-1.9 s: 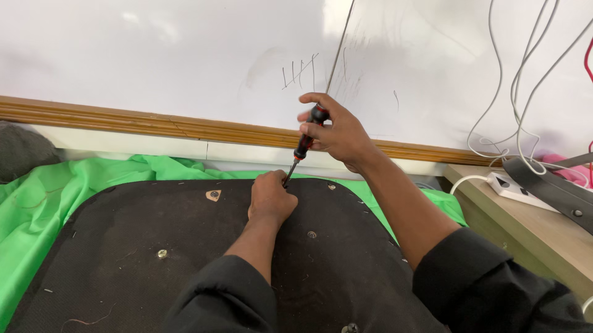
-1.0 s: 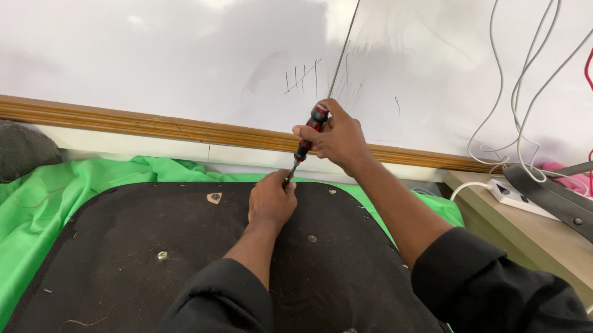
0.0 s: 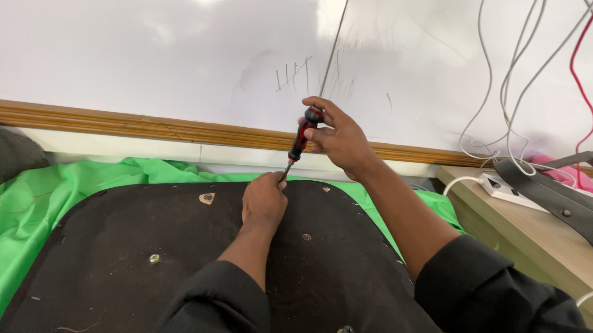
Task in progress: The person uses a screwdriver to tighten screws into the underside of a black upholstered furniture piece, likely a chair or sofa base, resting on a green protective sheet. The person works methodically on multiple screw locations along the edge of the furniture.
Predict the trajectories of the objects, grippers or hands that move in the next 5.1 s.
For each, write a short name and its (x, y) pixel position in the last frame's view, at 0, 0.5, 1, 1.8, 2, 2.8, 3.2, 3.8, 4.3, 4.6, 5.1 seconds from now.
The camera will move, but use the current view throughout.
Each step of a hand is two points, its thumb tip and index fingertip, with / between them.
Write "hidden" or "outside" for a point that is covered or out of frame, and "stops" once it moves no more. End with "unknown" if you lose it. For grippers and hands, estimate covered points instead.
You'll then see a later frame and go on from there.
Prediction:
red and black screwdriver: (299, 145) (300, 146) (302, 145) (288, 143) (288, 142) (291, 141) (345, 168) (335, 184) (341, 188) (346, 186) (349, 196)
black upholstered chair seat: (216, 266) (216, 266) (216, 266) (216, 266) (216, 266) (216, 266) (217, 264) (209, 263) (223, 259) (222, 259) (221, 253)
left hand: (282, 179)/(284, 176) (283, 180)/(283, 182) (281, 188)/(280, 184) (281, 187)/(280, 182) (279, 187)/(279, 182) (279, 195)/(282, 183) (292, 194)/(278, 181) (287, 192)/(274, 176) (228, 186)/(201, 182) (197, 189)/(160, 187) (120, 186)/(59, 217)
right hand: (302, 134)/(304, 104) (306, 132)/(304, 101) (297, 129)/(307, 114) (285, 128)/(290, 104) (281, 125)/(291, 104) (288, 129)/(299, 100) (361, 159)/(372, 161) (354, 179)/(352, 186) (359, 188)/(353, 201) (356, 195)/(362, 210) (359, 201)/(358, 221)

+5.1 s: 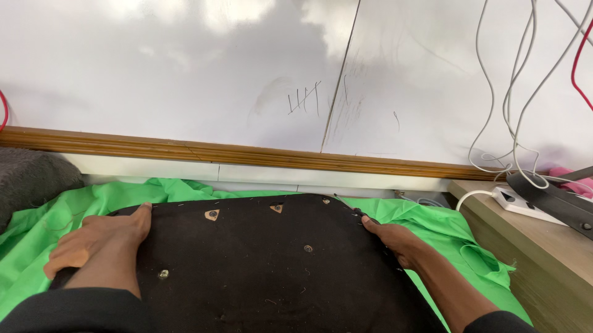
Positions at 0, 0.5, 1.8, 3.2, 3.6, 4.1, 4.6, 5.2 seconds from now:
red and black screwdriver: (356, 214) (349, 214) (341, 194) (332, 175) (333, 173) (330, 174) (326, 172) (320, 169)
black upholstered chair seat: (232, 272) (206, 259) (185, 274) (179, 278) stops
left hand: (141, 209)/(86, 239) (116, 205)/(102, 191) (306, 207)/(306, 204) (312, 220)/(298, 201) (310, 220)/(293, 199) (307, 222)/(288, 203) (301, 219)/(286, 200) (298, 216)/(284, 198)
right hand: (365, 218)/(366, 238) (353, 219)/(356, 239) (351, 178)/(349, 190) (340, 156)/(346, 148) (342, 155)/(348, 146) (336, 155)/(343, 143) (333, 152)/(340, 141) (324, 150)/(332, 137)

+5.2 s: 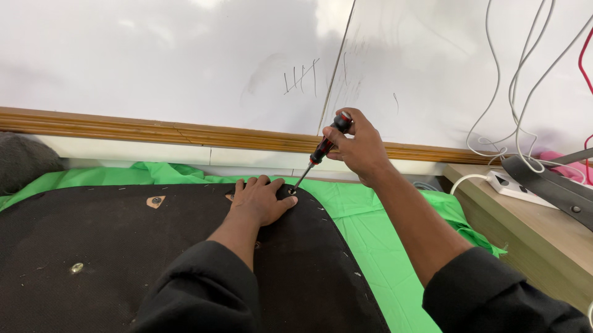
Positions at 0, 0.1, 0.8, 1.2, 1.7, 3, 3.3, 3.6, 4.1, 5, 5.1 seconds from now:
red and black screwdriver: (321, 152) (319, 152) (318, 150) (311, 147) (310, 146) (310, 149) (313, 149) (311, 149) (309, 149) (312, 149) (312, 146)
left hand: (295, 200)/(280, 182) (292, 200)/(280, 180) (290, 197)/(296, 185) (291, 192)/(294, 188) (294, 191)/(292, 190) (291, 192)/(292, 187) stops
right hand: (326, 131)/(334, 117) (326, 130)/(333, 116) (321, 129)/(328, 114) (311, 120)/(317, 114) (310, 126)/(314, 108) (310, 126)/(321, 111) (312, 127)/(320, 109) (311, 130)/(316, 108) (302, 128)/(313, 115) (311, 132)/(318, 105) (317, 133)/(322, 104)

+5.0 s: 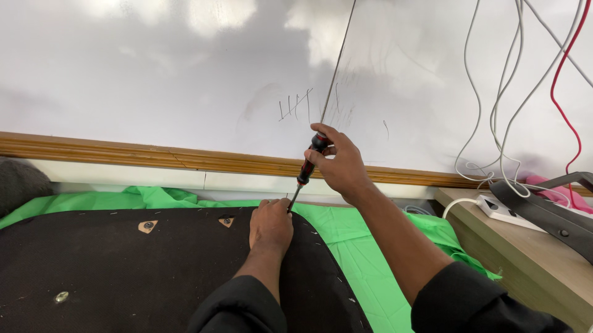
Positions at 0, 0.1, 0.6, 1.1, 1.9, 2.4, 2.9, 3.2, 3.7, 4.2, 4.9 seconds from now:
right hand: (306, 155)/(313, 129) (311, 156)/(316, 128) (304, 151)/(315, 135) (309, 156)/(315, 129) (313, 147)/(326, 134) (322, 156)/(319, 132) (323, 154)/(326, 129) (313, 148)/(319, 136) (313, 157)/(317, 125) (316, 154)/(327, 125) (316, 152)/(328, 134)

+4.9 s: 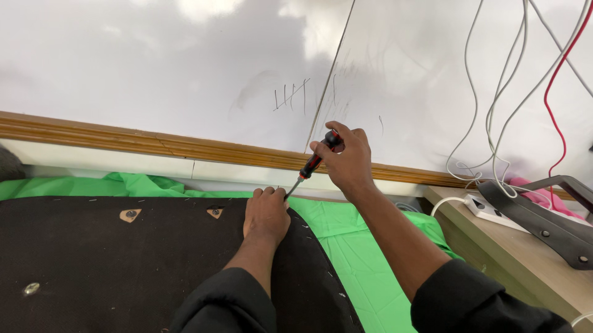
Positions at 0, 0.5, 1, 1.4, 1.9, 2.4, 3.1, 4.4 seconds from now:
right hand: (314, 146)/(327, 127) (310, 156)/(323, 123) (302, 144)/(316, 120) (308, 141)/(318, 119) (310, 147)/(315, 122) (306, 142)/(318, 128) (307, 140)/(312, 125) (302, 147)/(314, 128)

